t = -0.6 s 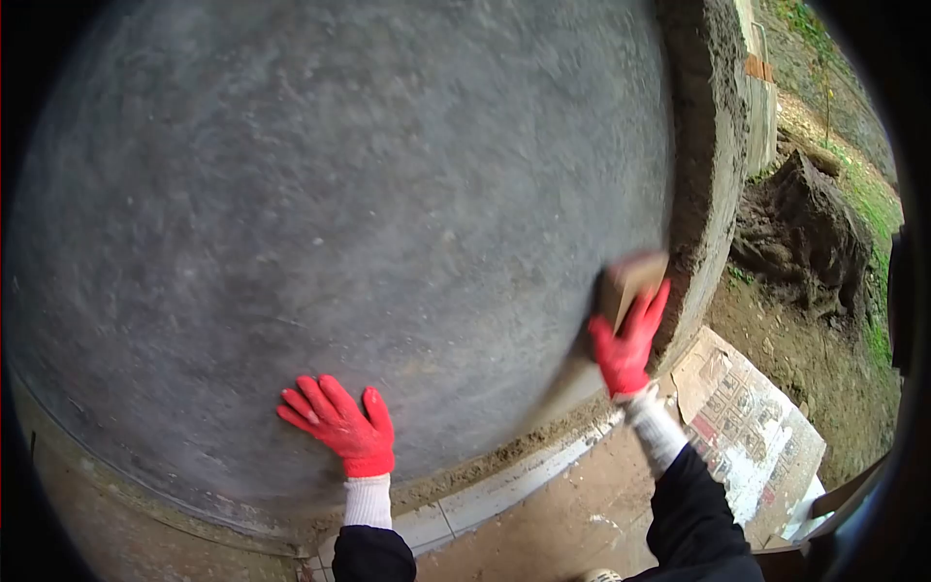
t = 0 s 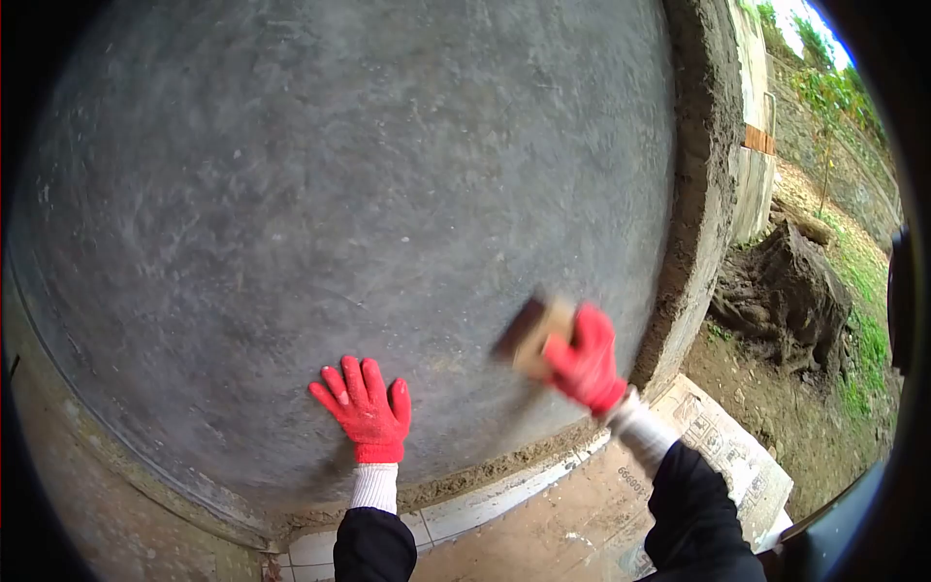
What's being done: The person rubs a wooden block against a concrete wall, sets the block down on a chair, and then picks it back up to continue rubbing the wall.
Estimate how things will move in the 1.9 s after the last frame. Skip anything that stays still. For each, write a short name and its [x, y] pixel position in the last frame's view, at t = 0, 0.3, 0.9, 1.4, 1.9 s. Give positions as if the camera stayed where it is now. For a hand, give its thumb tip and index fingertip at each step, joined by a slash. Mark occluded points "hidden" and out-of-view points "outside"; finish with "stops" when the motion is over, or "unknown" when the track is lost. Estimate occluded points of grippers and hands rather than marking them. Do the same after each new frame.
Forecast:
brown wooden block: [540, 336] [604, 155] [633, 112] [586, 389] [622, 285]
left hand: [396, 378]/[362, 356] [476, 366]/[429, 325] [632, 123]/[643, 58] [568, 398]/[582, 379] [607, 292]/[629, 255]
right hand: [542, 360]/[544, 326] [576, 206]/[620, 142] [627, 132]/[638, 54] [590, 397]/[591, 381] [624, 296]/[622, 259]

